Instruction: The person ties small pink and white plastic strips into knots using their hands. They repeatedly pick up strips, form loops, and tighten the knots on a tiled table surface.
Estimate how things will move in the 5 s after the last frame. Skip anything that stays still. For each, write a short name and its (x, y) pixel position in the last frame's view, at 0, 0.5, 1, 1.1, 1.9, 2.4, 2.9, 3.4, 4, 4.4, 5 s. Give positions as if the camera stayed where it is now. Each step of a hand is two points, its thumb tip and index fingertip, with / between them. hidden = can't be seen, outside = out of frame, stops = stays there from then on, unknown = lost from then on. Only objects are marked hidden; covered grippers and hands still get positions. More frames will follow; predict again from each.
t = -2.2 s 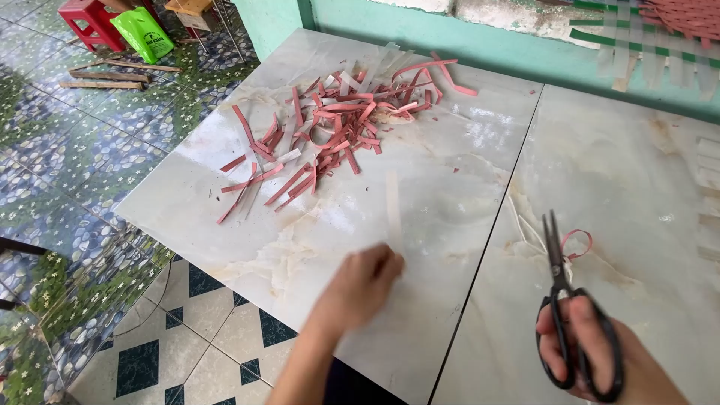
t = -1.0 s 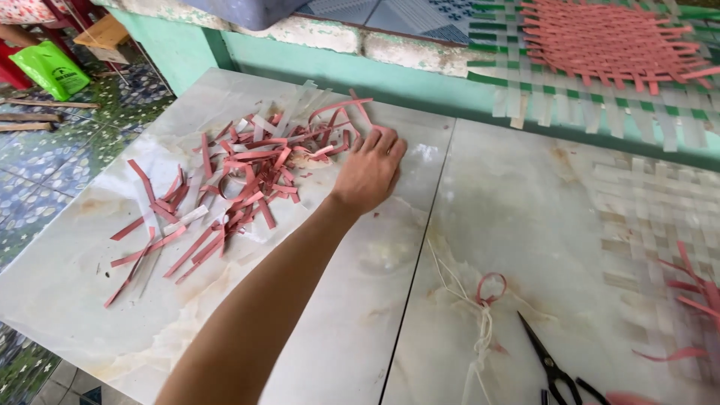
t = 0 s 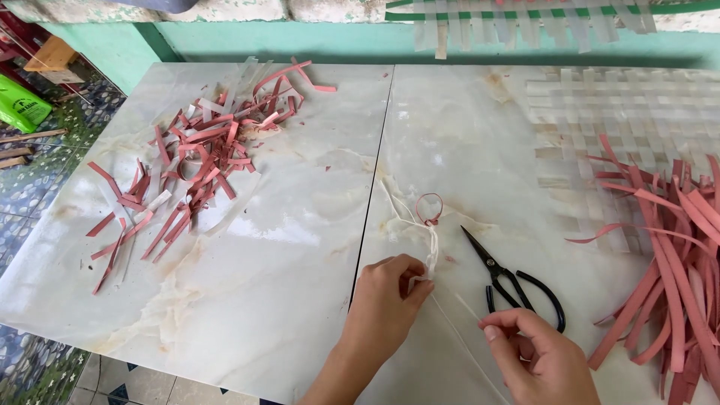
knotted white strip with pink loop: (433, 247) (431, 284) (446, 294) (447, 295) (457, 302) (457, 304) (456, 306) (448, 305) (440, 297) (443, 296) (446, 300)
left hand: (427, 286)/(423, 280) (421, 329)/(417, 321) (429, 344)/(428, 333) (429, 345)/(427, 334) (435, 348)/(435, 340) (432, 349)/(432, 340) (435, 351)/(433, 343) (438, 352)/(427, 347) (413, 340)/(411, 341) (420, 351)/(415, 358) (414, 340)/(426, 327)
right hand: (491, 330)/(482, 335) (457, 350)/(448, 354) (468, 352)/(461, 357) (473, 350)/(467, 355) (475, 357)/(467, 360) (471, 357)/(460, 361) (455, 357)/(456, 372) (461, 355)/(450, 358) (439, 346)/(441, 351) (438, 339)/(440, 352) (456, 345)/(447, 341)

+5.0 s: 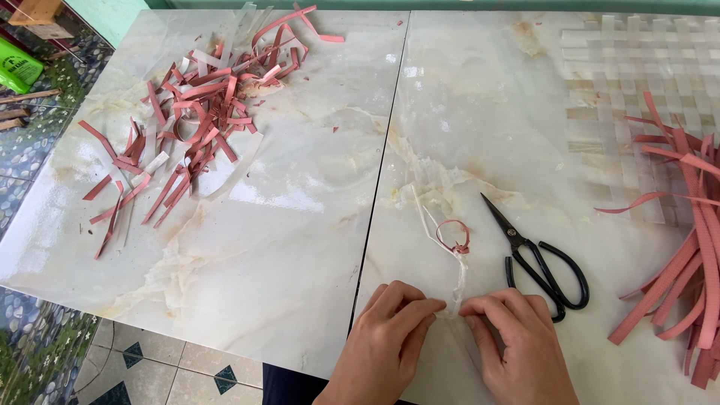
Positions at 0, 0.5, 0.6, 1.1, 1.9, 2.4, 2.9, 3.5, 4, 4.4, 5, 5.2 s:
knotted white strip with pink loop: (462, 273) (459, 273) (457, 273) (455, 276) (456, 280) (452, 284) (453, 286) (425, 299) (419, 330) (421, 327) (425, 328) (434, 334)
left hand: (430, 315)/(444, 302) (414, 316)/(433, 312) (418, 319)/(432, 313) (390, 314)/(421, 319) (389, 318)/(425, 318) (394, 320)/(411, 332) (389, 319)/(410, 331) (401, 354)/(416, 353) (367, 373)/(386, 367) (378, 365)/(388, 356) (389, 375)/(399, 366) (395, 377)/(397, 360)
right hand: (472, 319)/(462, 315) (472, 318)/(462, 314) (471, 318)/(461, 315) (468, 324)/(464, 320) (465, 328)/(472, 334) (461, 332)/(469, 337) (453, 333)/(460, 340) (443, 347)/(450, 346) (471, 388)/(469, 392) (465, 373)/(464, 350) (431, 377)/(428, 365) (428, 375)/(425, 364)

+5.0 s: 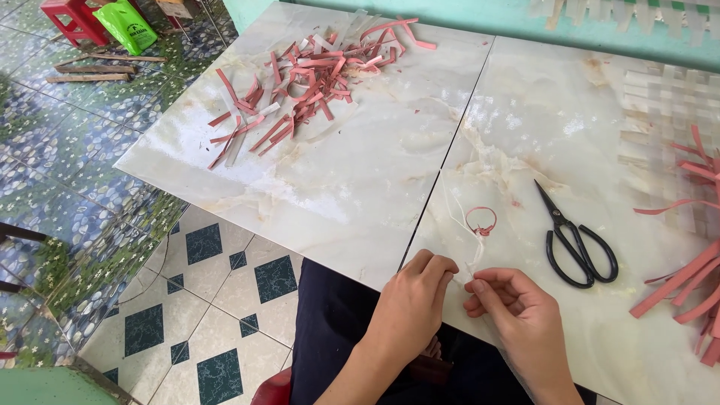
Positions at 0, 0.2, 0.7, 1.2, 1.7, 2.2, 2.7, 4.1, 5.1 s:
knotted white strip with pink loop: (479, 246) (487, 250) (499, 253) (501, 256) (504, 257) (500, 254) (496, 253) (496, 248) (502, 244)
left hand: (443, 275)/(451, 273) (451, 272)/(452, 265) (461, 281)/(469, 277) (460, 276)/(469, 267) (473, 288)/(471, 284) (472, 283)/(466, 277) (471, 282)/(471, 285) (452, 265)/(457, 253) (443, 249)/(445, 237)
right hand: (476, 285)/(473, 281) (474, 283)/(471, 280) (476, 280)/(470, 278) (473, 281)/(466, 280) (480, 277)/(473, 281) (479, 280)/(472, 282) (480, 281)/(475, 283) (488, 300)/(486, 303) (501, 307)/(500, 313)

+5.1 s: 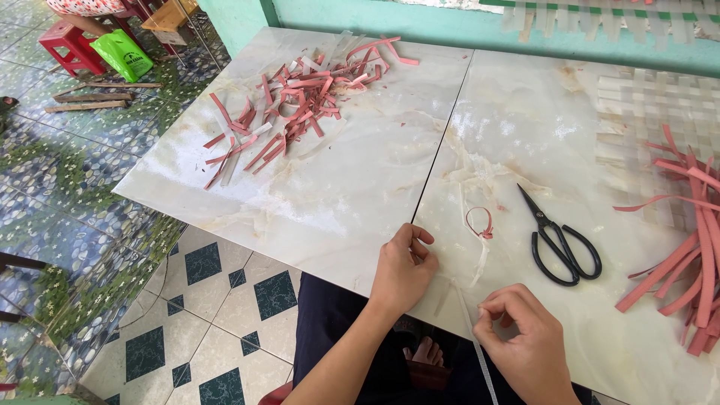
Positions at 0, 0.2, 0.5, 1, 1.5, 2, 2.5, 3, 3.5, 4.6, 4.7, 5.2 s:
knotted white strip with pink loop: (485, 251) (477, 248) (488, 250) (481, 250) (479, 249) (481, 248) (471, 245) stops
left hand: (430, 258)/(431, 246) (448, 259)/(447, 256) (450, 256)/(455, 254) (458, 259)/(472, 254) (455, 259)/(463, 250) (452, 266)/(462, 253) (458, 264)/(461, 247) (454, 268)/(458, 246) (459, 265)/(460, 245) (456, 258)/(452, 240) (456, 258)/(453, 240) (456, 258)/(456, 249)
right hand: (488, 312)/(487, 319) (499, 291)/(491, 293) (507, 271)/(492, 270) (479, 266)/(475, 264) (480, 265)/(476, 262) (484, 265)/(477, 262) (483, 265)/(474, 263) (474, 257)/(469, 267) (476, 271)/(471, 270) stops

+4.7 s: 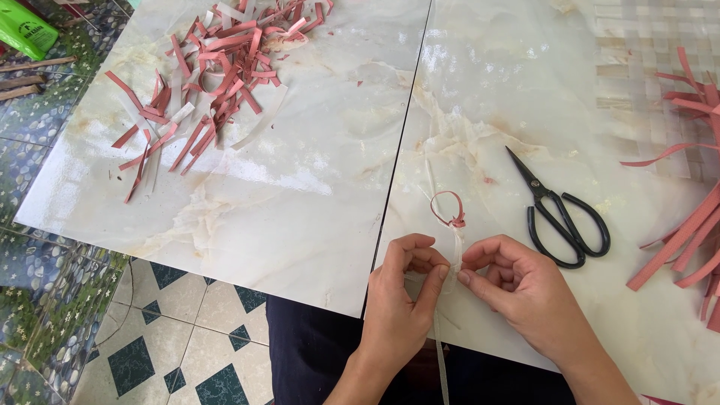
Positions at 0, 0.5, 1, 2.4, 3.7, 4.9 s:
knotted white strip with pink loop: (458, 242) (455, 242) (461, 242) (461, 247) (475, 240) (466, 237)
left hand: (441, 268)/(434, 245) (440, 267)/(439, 256) (447, 269)/(430, 238) (445, 272)/(427, 240) (453, 279)/(445, 283) (471, 265)/(459, 255)

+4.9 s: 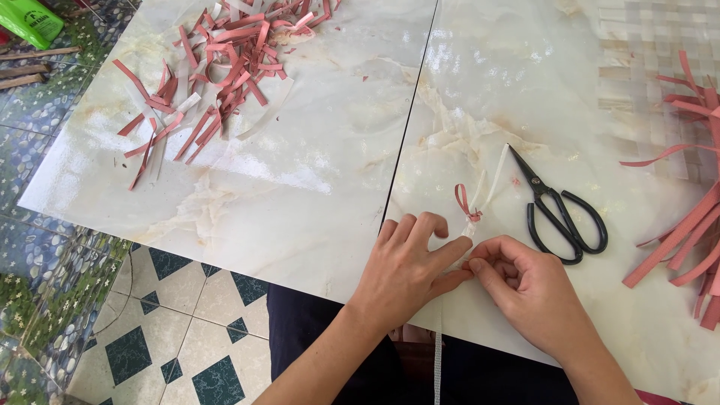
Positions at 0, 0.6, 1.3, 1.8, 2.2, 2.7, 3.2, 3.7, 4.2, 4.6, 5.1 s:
knotted white strip with pink loop: (469, 232) (469, 236) (449, 234) (450, 229) (443, 226) (438, 224) (441, 227) (442, 229) (448, 228) (455, 229) (456, 226)
left hand: (474, 259)/(462, 248) (472, 263)/(467, 259) (472, 267)/(450, 268) (461, 257)/(459, 261) (464, 256)/(467, 255) (454, 249)/(462, 247) (448, 252)/(461, 252) (462, 256)/(465, 255) (462, 257)/(459, 252) (461, 264)/(463, 264) (457, 247)/(458, 265)
right hand: (473, 265)/(466, 267) (477, 273)/(470, 276) (484, 267)/(482, 274) (493, 270)/(479, 262) (489, 251)/(480, 254) (475, 244)/(472, 239) (467, 264)/(450, 241) (476, 250)/(464, 253) (475, 249)/(463, 254) (476, 250)/(466, 253) (482, 251)/(470, 259)

